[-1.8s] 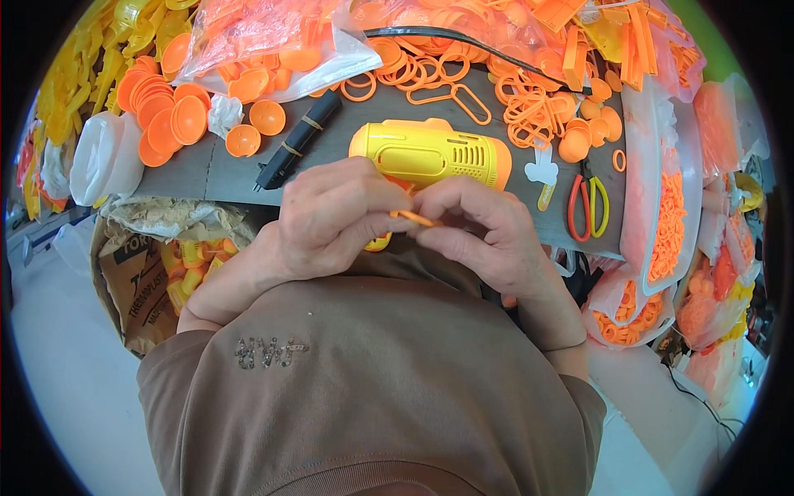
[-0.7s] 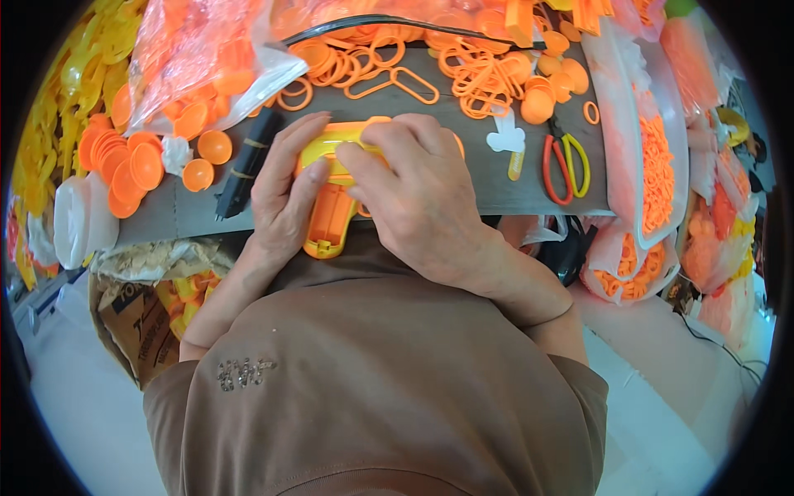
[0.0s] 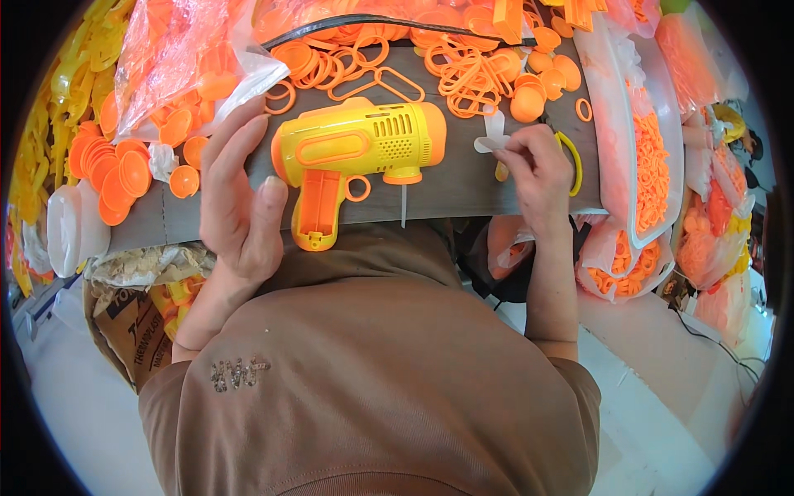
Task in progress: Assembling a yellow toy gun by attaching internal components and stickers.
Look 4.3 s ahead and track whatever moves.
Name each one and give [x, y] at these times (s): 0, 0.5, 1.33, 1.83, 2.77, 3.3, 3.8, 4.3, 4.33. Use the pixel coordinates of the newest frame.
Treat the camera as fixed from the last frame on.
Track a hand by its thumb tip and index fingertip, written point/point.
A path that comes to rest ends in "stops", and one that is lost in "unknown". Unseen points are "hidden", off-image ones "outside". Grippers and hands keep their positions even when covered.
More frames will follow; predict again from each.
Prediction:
yellow toy bubble gun: [354, 144] [354, 144] [345, 147] [330, 153] [340, 147] [325, 166] [364, 171] [361, 156] [361, 157]
orange oval trim ring: [399, 84] [399, 84] [399, 84] [399, 84] [399, 84] [399, 84] [399, 84] [423, 87] [410, 102]
yellow BUBBLE label: [493, 144] [407, 180] [401, 140] [333, 152] [337, 151] hidden hidden hidden hidden
left hand: [263, 169]/[255, 110] [375, 186]/[385, 137] [303, 189]/[309, 160] [306, 183]/[317, 158] [308, 184]/[320, 155] [298, 173]/[285, 126] [327, 194]/[323, 144] [337, 191]/[329, 138] [337, 190]/[329, 138]
right hand: [503, 153]/[513, 144] [421, 193]/[426, 199] [424, 152]/[425, 127] [363, 161]/[349, 126] [369, 170]/[361, 130] [315, 208]/[286, 136] [400, 95]/[408, 77] [435, 94]/[438, 87] [433, 101]/[435, 94]

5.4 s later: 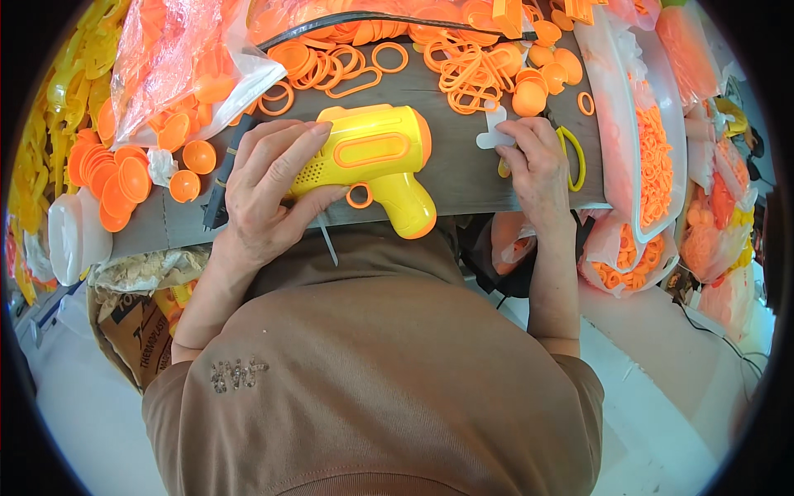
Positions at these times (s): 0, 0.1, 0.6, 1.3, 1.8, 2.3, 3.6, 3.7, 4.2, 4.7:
yellow toy bubble gun: [366, 154] [366, 154] [382, 162] [382, 162] [365, 151] [358, 146] [388, 155] [399, 156] [146, 328] hidden
orange oval trim ring: [371, 150] [371, 150] [380, 149] [380, 149] [377, 151] [379, 150] [405, 142] [425, 148] hidden hidden
yellow BUBBLE label: [491, 140] [493, 140] [455, 189] [380, 184] [417, 148] [357, 152] [365, 161] [371, 183] hidden hidden
left hand: [337, 190]/[327, 125] [337, 190]/[327, 126] [373, 188]/[385, 129] [350, 184]/[352, 133] [321, 193]/[340, 161] [324, 192]/[346, 157] [362, 193]/[364, 118] [363, 195]/[364, 123] [164, 364]/[137, 303] [172, 206]/[161, 186]
right hand: [509, 145]/[507, 127] [509, 145]/[508, 131] [480, 188]/[486, 192] [420, 193]/[434, 158] [445, 154]/[459, 119] [394, 158]/[402, 115] [425, 139]/[418, 94] [438, 144]/[427, 88] [271, 308]/[226, 247] unknown

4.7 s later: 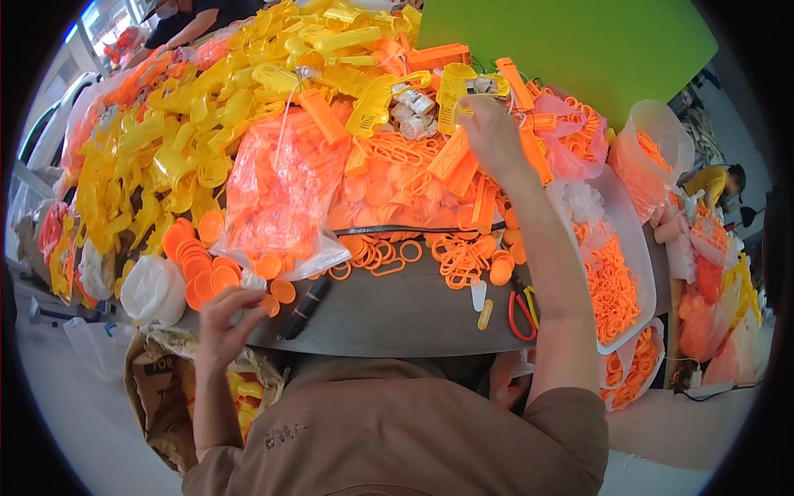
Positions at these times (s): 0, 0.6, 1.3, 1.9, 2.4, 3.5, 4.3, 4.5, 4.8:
yellow gun half shell: [454, 93] [454, 93] [454, 93] [463, 113] [461, 233] [406, 292] [386, 293] stops
orange battery box: [452, 154] [452, 154] [452, 154] [452, 154] [452, 154] [449, 120] [468, 76] [476, 120] [479, 180]
white motor pump with wires and tube: hidden hidden hidden hidden hidden hidden [360, 137] [353, 170] [352, 173]
left hand: [262, 315]/[257, 299] [278, 241]/[277, 222] [324, 266]/[326, 249] [384, 280]/[388, 264] [381, 276]/[389, 240] [388, 290]/[396, 265] [341, 153]/[393, 164] [312, 147]/[373, 152] [328, 180]/[366, 160]
right hand: [458, 119]/[463, 102] [565, 136]/[565, 135] [525, 133]/[526, 136] [438, 69]/[453, 57] [473, 257]/[500, 202] [480, 129]/[468, 105] [494, 97]/[457, 55] [495, 182]/[451, 118] [493, 225]/[456, 178]

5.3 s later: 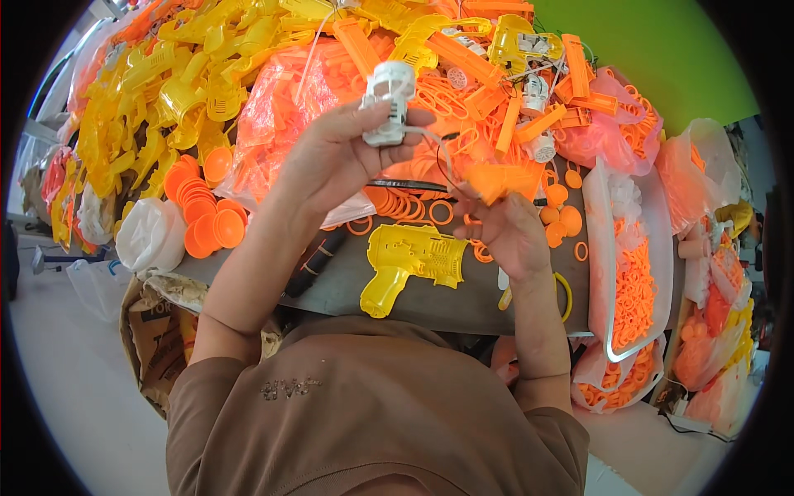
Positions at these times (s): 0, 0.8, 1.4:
white motor pump with wires and tube: [388, 102] outside hidden
left hand: [377, 100]/[412, 101] outside outside
right hand: [508, 200]/[477, 177] [495, 72]/[483, 42] outside

